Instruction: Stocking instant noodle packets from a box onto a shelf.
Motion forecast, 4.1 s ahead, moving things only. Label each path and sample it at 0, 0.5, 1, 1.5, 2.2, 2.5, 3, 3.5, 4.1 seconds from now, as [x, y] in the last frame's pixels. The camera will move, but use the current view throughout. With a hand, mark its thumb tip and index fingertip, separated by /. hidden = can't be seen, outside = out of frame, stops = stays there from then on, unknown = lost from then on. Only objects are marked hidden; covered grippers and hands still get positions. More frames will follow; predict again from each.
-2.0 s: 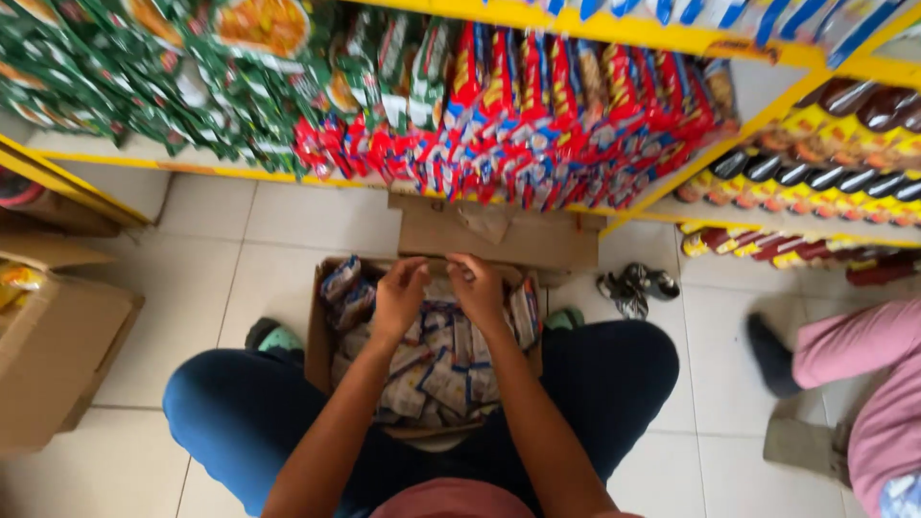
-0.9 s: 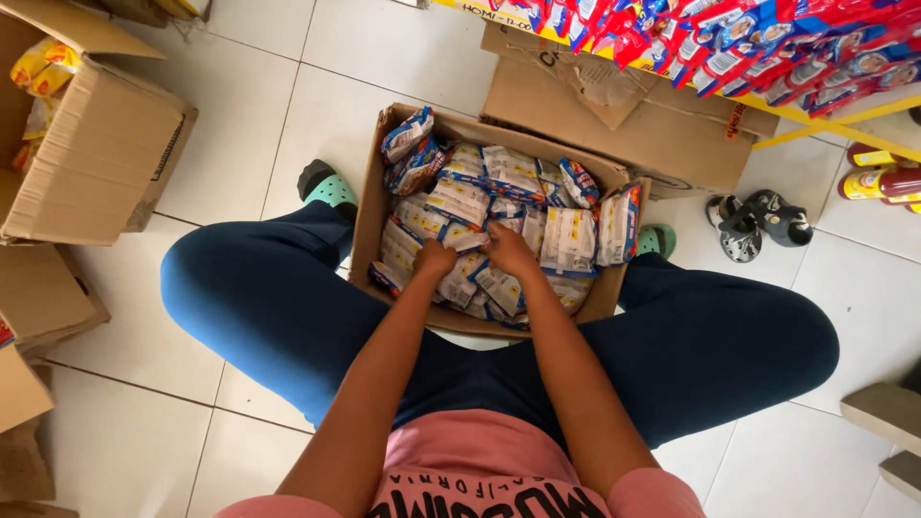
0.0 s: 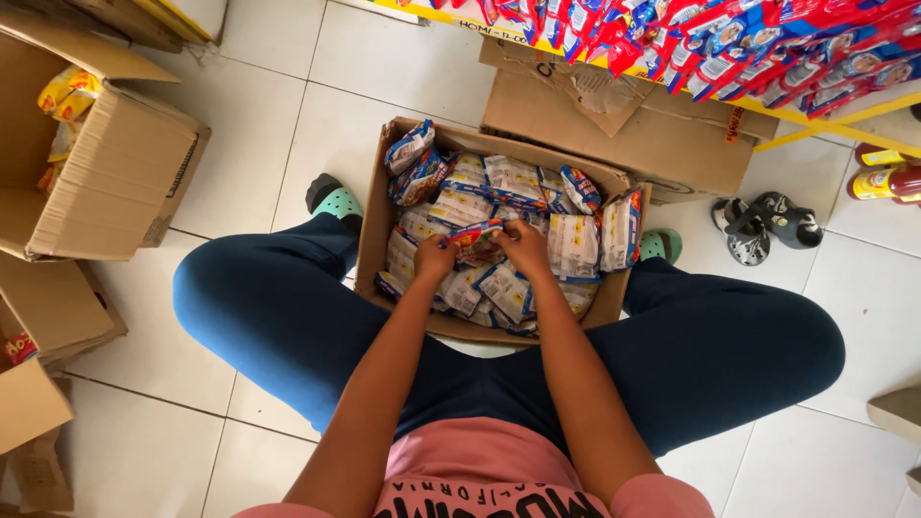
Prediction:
blue instant noodle packet: [478, 239] [470, 239] [474, 223] [479, 202] [517, 135] outside hidden hidden hidden
left hand: [458, 243]/[449, 242] [446, 247]/[444, 255] [451, 235]/[449, 236] [448, 212]/[446, 208] [455, 155]/[456, 124] [580, 35]/outside unknown
right hand: [494, 233]/[503, 227] [496, 247]/[496, 221] [501, 232]/[503, 208] [509, 221]/[515, 200] [567, 206]/[609, 157] [741, 196]/[898, 104] unknown

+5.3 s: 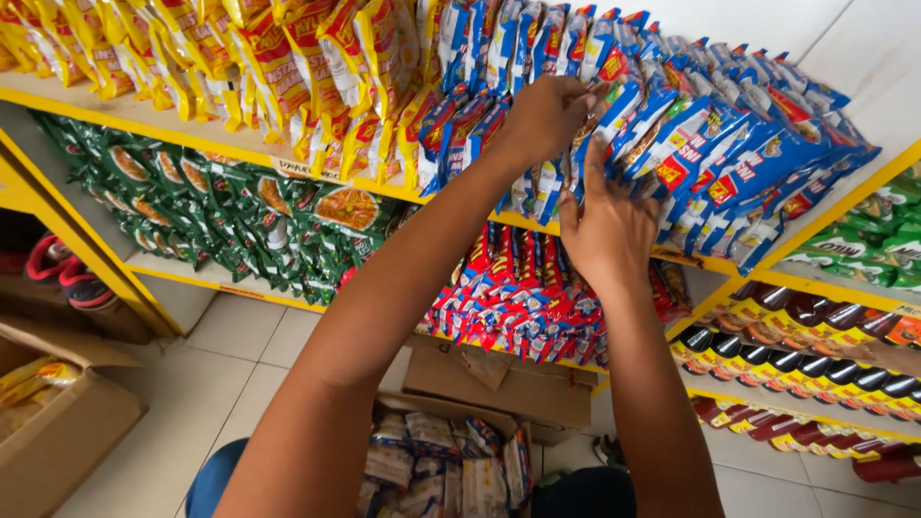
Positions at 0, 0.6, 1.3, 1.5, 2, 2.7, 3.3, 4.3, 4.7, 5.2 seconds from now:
blue instant noodle packet: [378, 451] [378, 451] [378, 451] [378, 451] [382, 434] [389, 427] [390, 408] [461, 291] [537, 144] [571, 96]
left hand: [592, 100]/[589, 100] [536, 199]/[537, 179] [400, 434]/[398, 429] [383, 458]/[379, 455] [363, 467]/[356, 445] [370, 441]/[362, 437] [367, 419]/[362, 416] [418, 280]/[414, 257] [488, 108]/[497, 94] [560, 69]/[561, 65]
right hand: [568, 198]/[601, 138] [517, 265]/[527, 226] [427, 436]/[427, 425] [412, 457]/[410, 450] [395, 480]/[403, 451] [407, 447]/[415, 447] [416, 428]/[420, 416] [476, 352]/[490, 317] [524, 251]/[546, 200] [529, 195]/[547, 148]

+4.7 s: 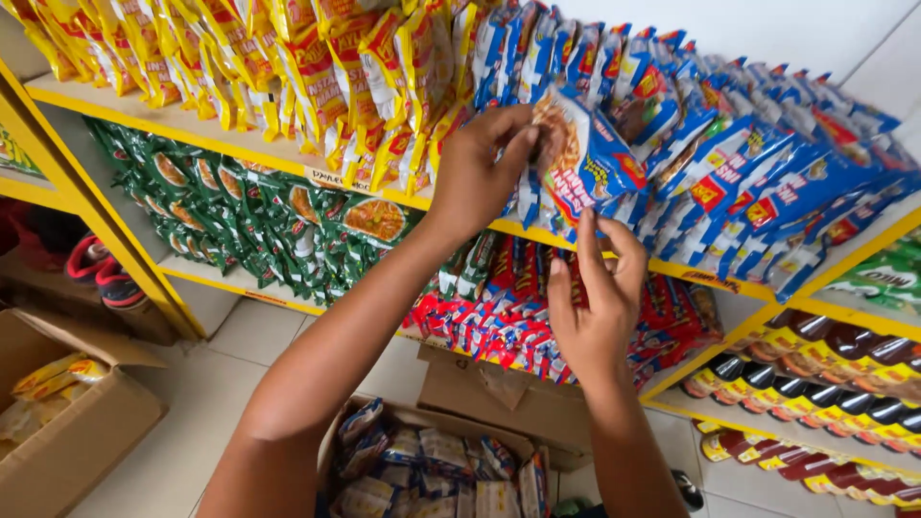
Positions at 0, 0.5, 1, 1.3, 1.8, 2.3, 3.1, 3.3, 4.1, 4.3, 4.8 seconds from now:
blue instant noodle packet: [583, 158] [608, 126] [609, 137] [608, 133] [606, 134] [604, 134] hidden hidden hidden hidden hidden
blue instant noodle packet: hidden hidden hidden hidden hidden hidden hidden hidden [434, 492] [434, 492] [464, 503]
left hand: [531, 130]/[539, 118] [593, 101]/[593, 97] [592, 113]/[593, 114] [588, 117]/[586, 115] [582, 124]/[578, 118] [571, 117]/[571, 114] [468, 295]/[469, 280] [440, 381]/[437, 372] outside/[426, 509] [434, 505]/[439, 492] [461, 494]/[462, 492]
right hand: [558, 263]/[583, 214] [562, 214]/[581, 170] [578, 202]/[590, 162] [584, 200]/[590, 162] [588, 201]/[590, 163] [589, 215]/[590, 171] [509, 327]/[506, 292] [470, 388]/[466, 362] [455, 516]/[462, 499] outside/[463, 513] outside

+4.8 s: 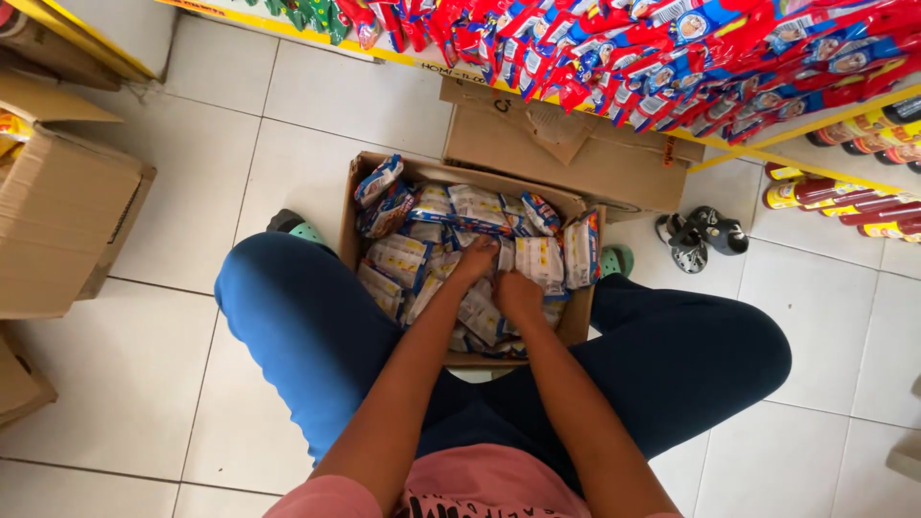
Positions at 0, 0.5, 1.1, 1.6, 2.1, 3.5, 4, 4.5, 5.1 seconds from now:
blue instant noodle packet: [502, 256] [494, 248] [491, 251] [492, 213] [496, 169] hidden hidden hidden hidden
left hand: [497, 242]/[497, 239] [468, 229]/[472, 231] [463, 242]/[461, 246] [455, 211]/[453, 209] [448, 172]/[445, 160] unknown
right hand: [494, 285]/[500, 284] [520, 242]/[518, 242] [516, 251]/[515, 246] [517, 227]/[515, 212] [519, 199]/[533, 170] outside outside outside [511, 69]/[510, 39]

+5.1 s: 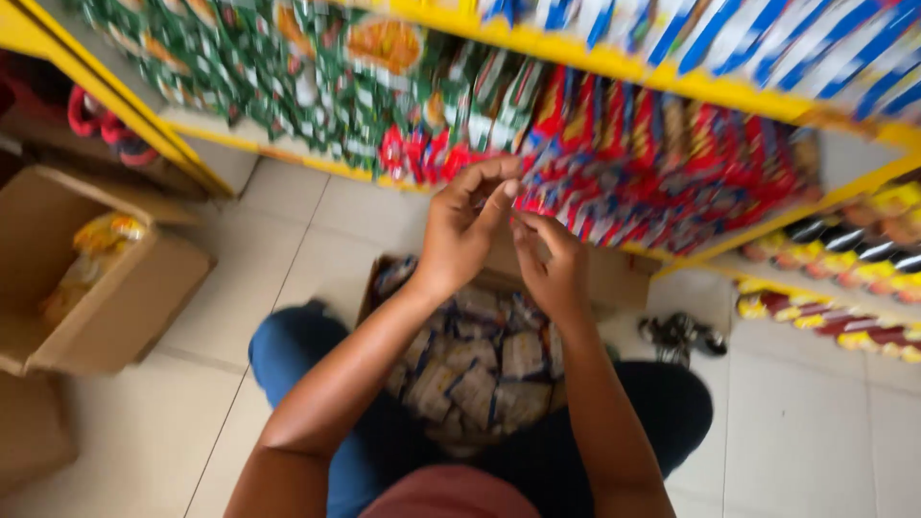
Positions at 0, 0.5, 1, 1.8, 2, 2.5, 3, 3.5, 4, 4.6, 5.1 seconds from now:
blue instant noodle packet: hidden [469, 359] [464, 369] [466, 388] [456, 389] [453, 383] [456, 345] [470, 296] [502, 210] outside outside
left hand: [510, 188]/[513, 164] [460, 346]/[457, 343] [462, 405]/[454, 400] [442, 406]/[438, 406] [431, 401]/[423, 394] [433, 395]/[422, 395] [440, 359]/[423, 346] [446, 313]/[440, 302] [458, 214]/[452, 193] outside outside
right hand: [521, 231]/[520, 214] [482, 352]/[479, 349] [476, 394]/[478, 388] [484, 387]/[485, 376] [477, 390]/[478, 384] [474, 386]/[475, 387] [481, 352]/[486, 345] [498, 314]/[503, 304] [527, 273]/[542, 245] [596, 88]/outside [573, 51]/outside

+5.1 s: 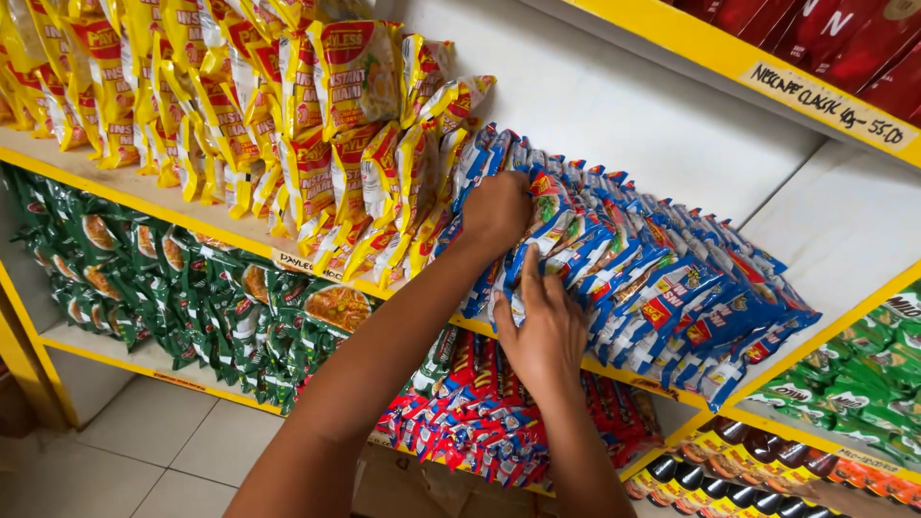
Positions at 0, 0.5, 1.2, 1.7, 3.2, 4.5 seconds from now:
left hand: [525, 197]/[524, 196] [522, 200]/[521, 199] [516, 180]/[521, 176] [451, 417]/[456, 400] outside outside
right hand: [500, 295]/[535, 245] [505, 290]/[536, 245] [504, 308]/[533, 258] [448, 449]/[456, 414] outside outside

